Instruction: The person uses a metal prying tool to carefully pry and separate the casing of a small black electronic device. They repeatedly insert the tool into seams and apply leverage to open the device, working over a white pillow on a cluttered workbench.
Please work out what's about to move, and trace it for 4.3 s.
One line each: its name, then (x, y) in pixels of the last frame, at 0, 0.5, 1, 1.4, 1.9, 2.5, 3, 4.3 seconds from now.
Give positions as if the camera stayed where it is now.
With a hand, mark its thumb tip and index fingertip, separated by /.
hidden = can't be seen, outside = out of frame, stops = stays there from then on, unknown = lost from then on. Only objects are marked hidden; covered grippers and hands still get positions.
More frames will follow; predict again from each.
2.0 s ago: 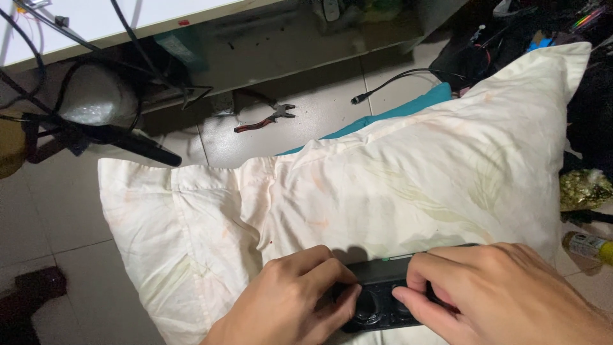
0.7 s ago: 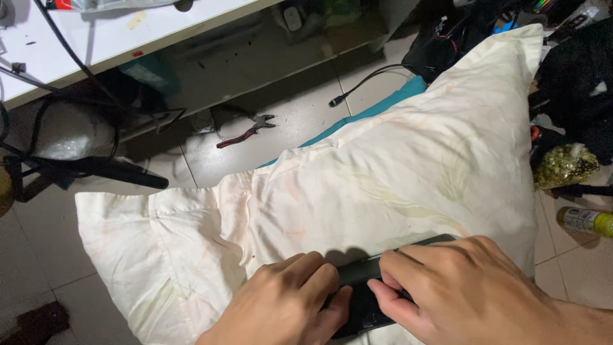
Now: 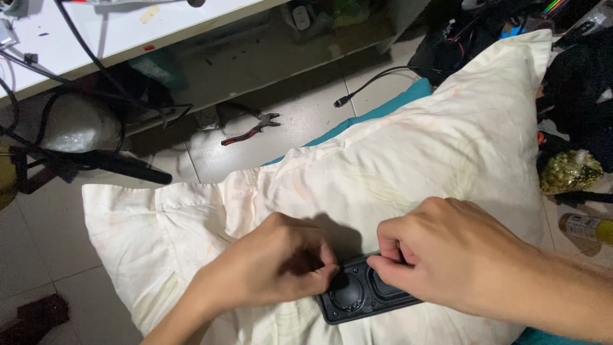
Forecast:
left hand: (328, 275)/(330, 277) (336, 273)/(325, 273) (347, 272)/(321, 272) (345, 272)/(348, 271) (347, 268)/(343, 274) (370, 267)/(343, 274) (350, 284)/(337, 276) (334, 289)/(346, 275)
right hand: (376, 263)/(404, 270) (375, 264)/(407, 273) (376, 265)/(407, 271) (377, 266)/(409, 267) (394, 258)/(412, 262) (397, 254)/(424, 265) stops

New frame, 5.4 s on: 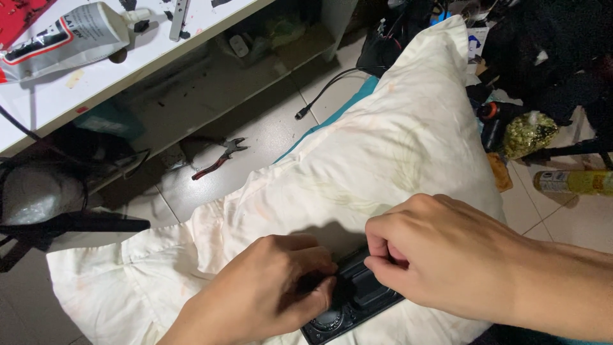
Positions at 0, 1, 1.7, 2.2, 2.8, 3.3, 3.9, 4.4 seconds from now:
black portable speaker: (366, 285) (369, 291) (368, 292) (376, 287) (377, 275) (365, 274) (357, 274) (356, 272)
left hand: (333, 286)/(333, 287) (341, 290)/(331, 294) (357, 287)/(332, 291) (363, 280)/(330, 294) (367, 267)/(331, 279) (358, 266)/(323, 272) (342, 268)/(319, 273) (349, 263)/(332, 262)
right hand: (373, 260)/(395, 267) (386, 261)/(399, 276) (382, 272)/(410, 274) (423, 255)/(414, 231) (408, 297)/(405, 228) (396, 295)/(389, 228) (390, 293)/(383, 224) (386, 287)/(381, 227)

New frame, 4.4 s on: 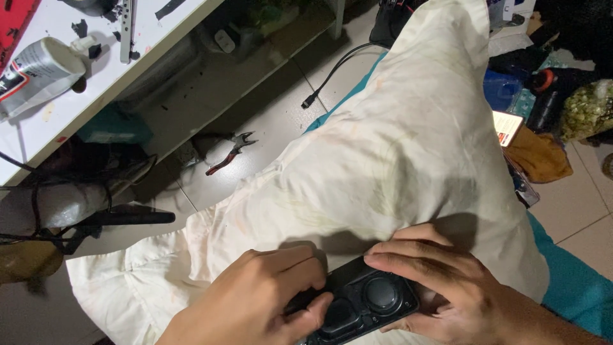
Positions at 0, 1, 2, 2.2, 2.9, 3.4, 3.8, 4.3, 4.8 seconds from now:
black portable speaker: (340, 306) (337, 307) (340, 308) (338, 309) (331, 316) (329, 319) (328, 323) (326, 327) (329, 324)
left hand: (330, 298)/(313, 295) (347, 292)/(328, 291) (347, 289)/(324, 290) (344, 294)/(326, 297) (318, 309)/(325, 287) (265, 328)/(268, 320) (330, 302)/(326, 299) (262, 332)/(264, 314) outside/(311, 324)
right hand: (379, 318)/(372, 255) (373, 308)/(368, 259) (379, 296)/(368, 262) (373, 307)/(368, 263) (369, 323)/(361, 266) (367, 328)/(367, 266) (369, 332)/(364, 267) (370, 332)/(368, 268) (370, 336)/(368, 273)

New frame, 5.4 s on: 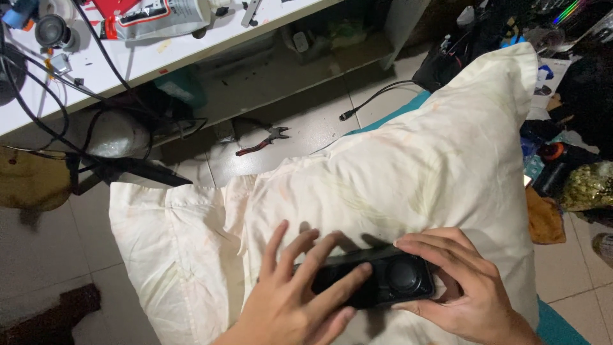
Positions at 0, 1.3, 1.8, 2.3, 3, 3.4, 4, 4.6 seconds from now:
black portable speaker: (363, 280) (355, 277) (353, 261) (350, 248) (346, 273) (326, 283) (319, 296) (318, 297)
slim metal utility knife: hidden outside outside outside outside (312, 198) (264, 273) (262, 275)
left hand: (355, 309)/(368, 268) (274, 273)/(282, 266) (289, 259)/(288, 258) (285, 254)/(283, 258) (271, 277)/(271, 280) (249, 282)/(256, 290) (249, 289)/(255, 295) (247, 290)/(255, 295)
right hand: (389, 304)/(404, 245) (401, 295)/(397, 231) outside outside outside (368, 203)/(335, 201) (301, 267)/(304, 264) (300, 273)/(301, 266)

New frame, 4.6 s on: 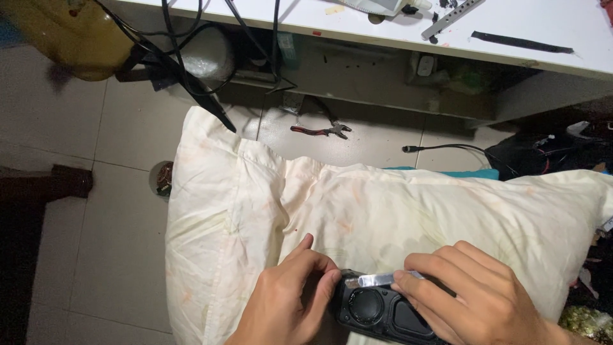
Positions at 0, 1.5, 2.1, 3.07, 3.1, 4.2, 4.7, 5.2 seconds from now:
black portable speaker: (407, 316) (402, 309) (402, 306) (418, 306) (418, 306) (418, 306) (418, 306) (411, 305)
slim metal utility knife: (397, 278) (390, 269) (387, 267) (404, 251) (405, 252) outside (612, 22) (441, 219)
left hand: (334, 272)/(333, 279) (322, 273)/(323, 281) (326, 270)/(326, 274) (329, 248)/(325, 255) (328, 243)/(326, 250) (377, 219)/(386, 216) (350, 254)/(353, 241) (369, 257)/(363, 260)
right hand: (401, 285)/(403, 279) (394, 274)/(398, 274) (394, 271)/(396, 282) (415, 271)/(382, 259) (412, 274)/(384, 258) (556, 106)/(533, 121) (544, 51)/(543, 42) (418, 248)/(407, 223)

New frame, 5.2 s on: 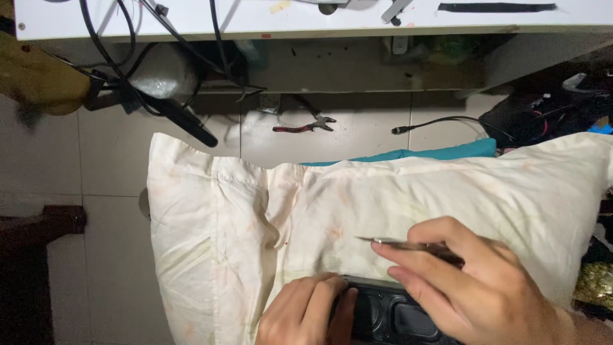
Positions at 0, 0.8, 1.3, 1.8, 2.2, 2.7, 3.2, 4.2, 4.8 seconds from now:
black portable speaker: (407, 314) (388, 321) (378, 322) (372, 321) (371, 322) (373, 323) (371, 325) (400, 325) (410, 330)
slim metal utility knife: (410, 246) (368, 318) (356, 324) (351, 327) (353, 324) (358, 320) (356, 325) (474, 297) (539, 299)
left hand: (349, 282)/(345, 284) (333, 302)/(323, 304) (326, 303)/(313, 306) (319, 302)/(307, 310) (317, 302)/(321, 286) (318, 301)/(318, 302) (320, 304)/(316, 301) (342, 306)/(333, 294) (357, 307)/(358, 299)
right hand: (397, 267)/(381, 244) (375, 321)/(397, 327) (341, 308)/(392, 332) (335, 303)/(378, 330) (339, 308)/(383, 331) (345, 316)/(395, 326) (347, 311)/(397, 328) (435, 290)/(410, 316) (484, 293)/(460, 283)

